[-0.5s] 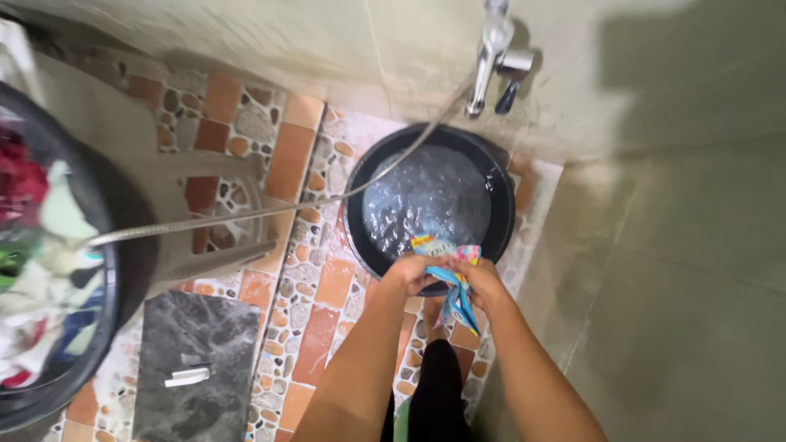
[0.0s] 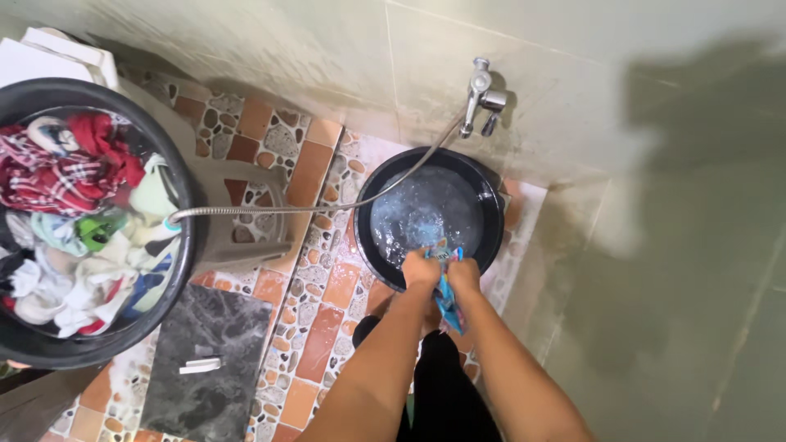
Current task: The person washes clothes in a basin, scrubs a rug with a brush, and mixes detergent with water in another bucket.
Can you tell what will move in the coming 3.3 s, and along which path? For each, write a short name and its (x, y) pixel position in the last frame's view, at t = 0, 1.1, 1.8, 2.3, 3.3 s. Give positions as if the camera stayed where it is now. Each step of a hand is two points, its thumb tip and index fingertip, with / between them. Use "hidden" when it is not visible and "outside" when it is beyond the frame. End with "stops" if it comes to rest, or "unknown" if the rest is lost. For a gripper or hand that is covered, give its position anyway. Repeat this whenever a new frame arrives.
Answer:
blue detergent packet: (445, 282) (477, 274) (471, 293) (466, 297) (469, 291)
left hand: (433, 259)/(431, 250) (483, 256)/(481, 263) (470, 257)/(456, 257) (472, 268)/(474, 261) (469, 259)/(457, 259)
right hand: (451, 261)/(451, 268) (469, 250)/(465, 254) (469, 256)/(465, 262) (469, 254)/(462, 258) (468, 249)/(463, 253)

